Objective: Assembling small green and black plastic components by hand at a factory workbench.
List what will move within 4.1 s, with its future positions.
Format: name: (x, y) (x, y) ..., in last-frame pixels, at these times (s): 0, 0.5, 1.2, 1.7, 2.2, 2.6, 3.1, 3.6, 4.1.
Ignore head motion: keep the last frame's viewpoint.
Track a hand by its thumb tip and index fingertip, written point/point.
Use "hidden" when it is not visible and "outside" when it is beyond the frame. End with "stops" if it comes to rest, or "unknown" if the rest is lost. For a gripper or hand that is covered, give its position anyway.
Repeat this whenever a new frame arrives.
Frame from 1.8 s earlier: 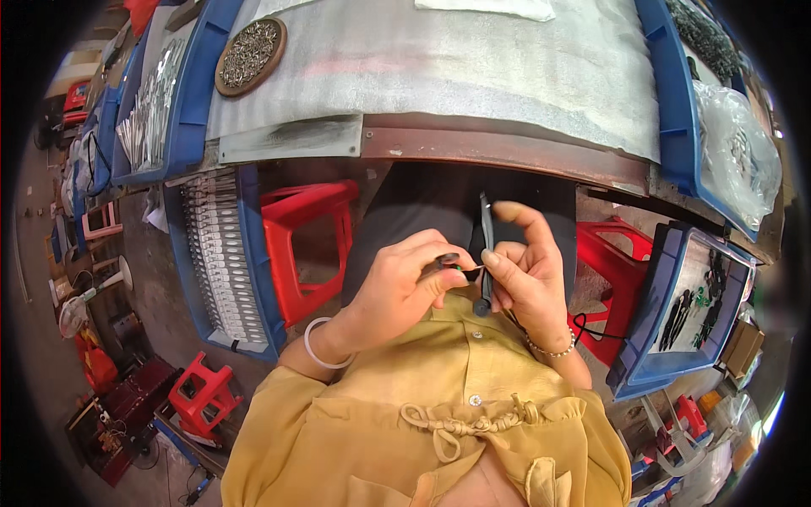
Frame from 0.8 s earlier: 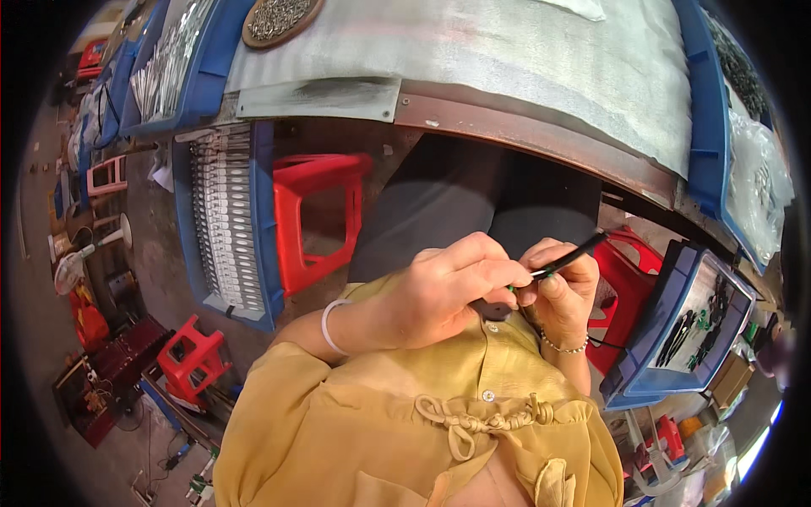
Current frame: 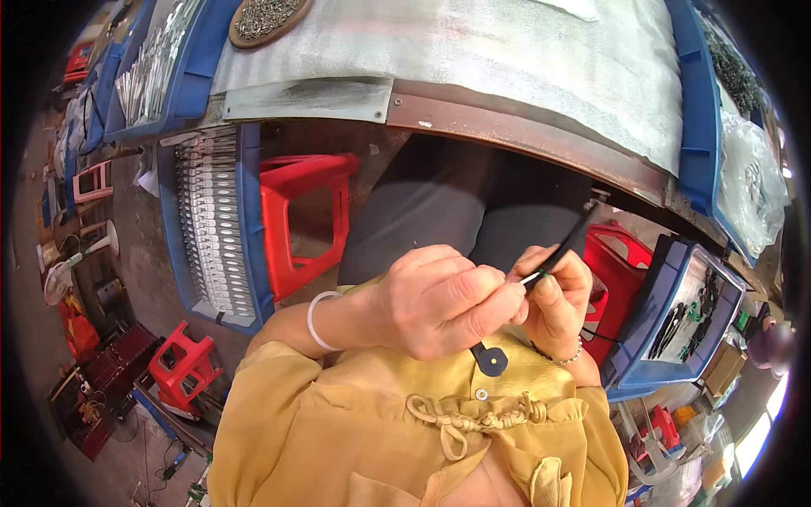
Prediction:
black drawing compass with green adjusting wheel: (527, 283) (497, 262) (491, 239) (497, 256) (534, 266) (513, 279) (483, 237) (458, 222) (435, 215)
left hand: (499, 297)/(519, 289) (477, 272)/(489, 252) (450, 266)/(469, 251) (477, 263)/(487, 253) (498, 303)/(527, 279) (485, 304)/(504, 287) (459, 248)/(469, 237) (442, 232)/(448, 218) (414, 212)/(433, 206)
right hand: (551, 285)/(525, 267) (513, 246)/(547, 198) (507, 230)/(500, 259) (516, 265)/(505, 236) (562, 274)/(531, 251) (526, 262)/(511, 272) (503, 285)/(469, 300) (474, 241)/(465, 226) (457, 270)/(464, 246)

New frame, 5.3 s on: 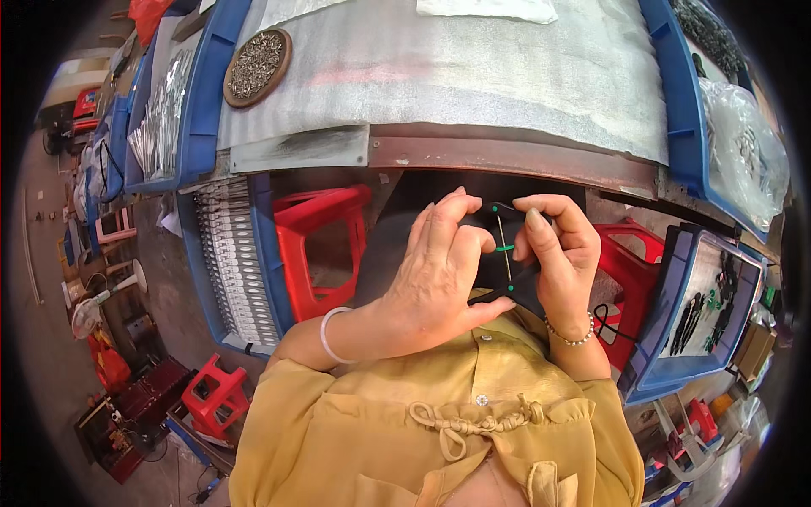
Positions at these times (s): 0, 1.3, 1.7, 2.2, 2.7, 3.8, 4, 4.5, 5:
black drawing compass with green adjusting wheel: (504, 248) (517, 292) (512, 292) (510, 285) (488, 225) (487, 252) (490, 268) (503, 281) (505, 276)
left hand: (498, 302)/(489, 239) (485, 323)/(483, 305) (488, 313)/(485, 298) (503, 308)/(503, 254) (479, 250)/(490, 234) (465, 281)/(473, 268) (468, 291)/(475, 279) (471, 312)/(487, 296) (469, 302)/(486, 286)
right hand: (529, 218)/(521, 204) (519, 357)/(546, 263) (517, 334)/(539, 281) (535, 299)/(532, 269) (496, 262)/(494, 251) (504, 299)/(521, 298) (508, 293)/(515, 246) (519, 275)/(503, 241) (523, 256)/(510, 231)

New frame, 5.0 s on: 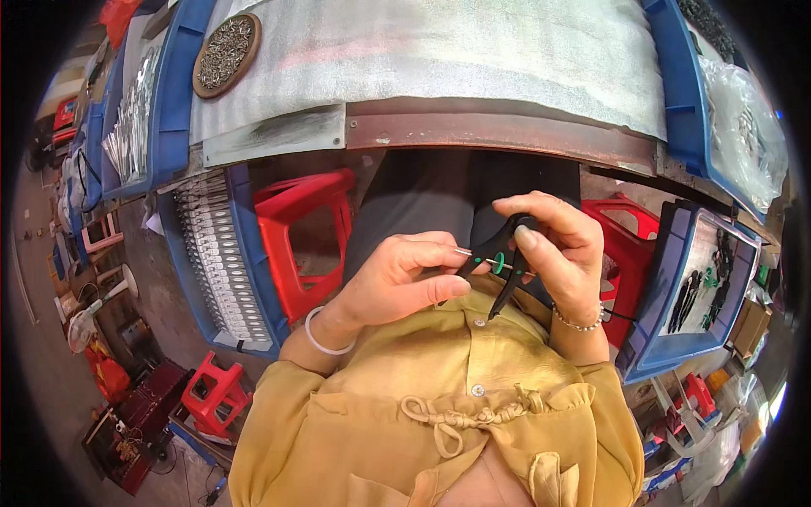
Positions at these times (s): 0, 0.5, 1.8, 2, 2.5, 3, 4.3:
black drawing compass with green adjusting wheel: (499, 260) (480, 232) (463, 204) (464, 210) (465, 236) (456, 240) (487, 253)
left hand: (462, 289)/(479, 270) (469, 276)/(455, 190) (450, 231)/(462, 219) (453, 240)/(465, 226) (450, 268)/(462, 255) (433, 272)/(448, 261) (454, 267)/(464, 248)
right hand: (518, 238)/(504, 211) (512, 251)/(518, 211) (460, 255)/(468, 261) (462, 263)/(476, 272) (483, 285)/(508, 287) (492, 288)/(517, 288) (507, 228)/(498, 187)

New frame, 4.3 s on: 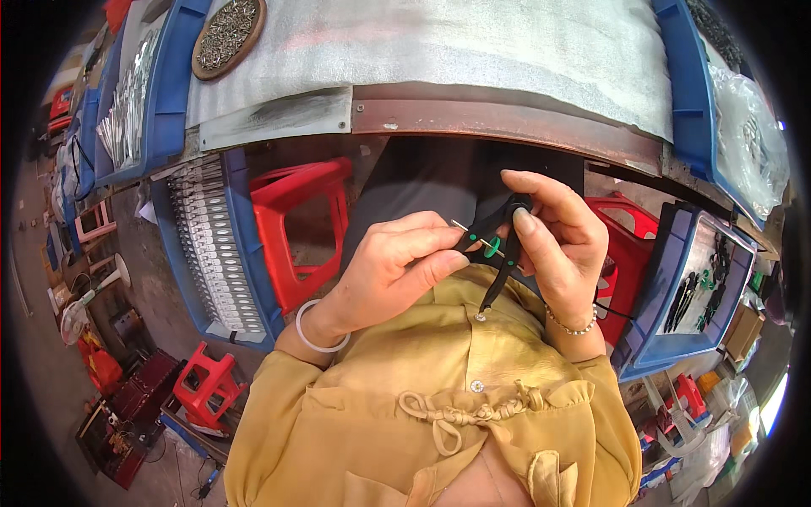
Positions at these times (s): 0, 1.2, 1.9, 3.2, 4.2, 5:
black drawing compass with green adjusting wheel: (494, 246) (497, 271) (440, 210) (480, 247) (491, 238) (513, 234)
left hand: (459, 259)/(469, 240) (461, 280)/(470, 264) (455, 239)/(449, 173) (468, 242)/(484, 250) (502, 246)/(516, 251) (533, 253)/(542, 263)
right hand: (516, 221)/(507, 179) (519, 245)/(514, 220) (504, 213)/(502, 184) (523, 211)/(508, 199) (536, 198)/(518, 194) (578, 201)/(558, 191)

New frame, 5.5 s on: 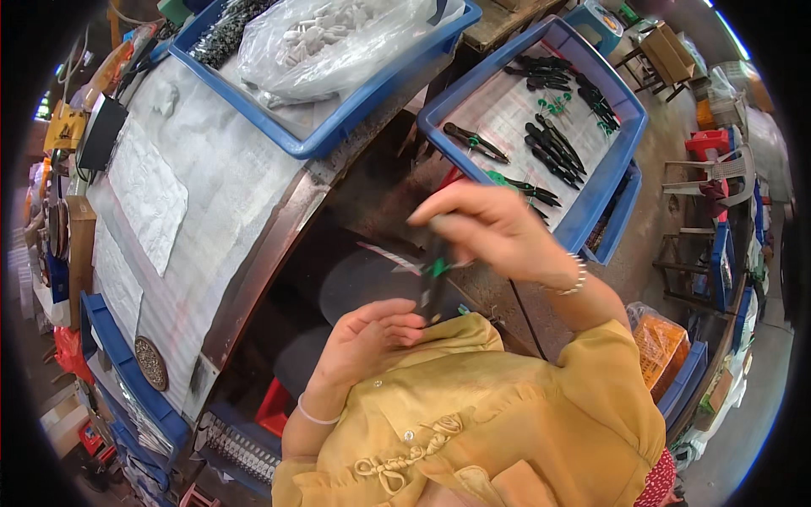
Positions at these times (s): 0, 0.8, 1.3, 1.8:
black drawing compass with green adjusting wheel: (436, 269) (472, 151) (479, 150) (479, 150)
left hand: (382, 324)/(406, 305) (400, 310)/(410, 303) stops
right hand: (447, 220)/(429, 217) (463, 132)/(452, 122) (577, 119)/(573, 117) (552, 167)/(556, 157)

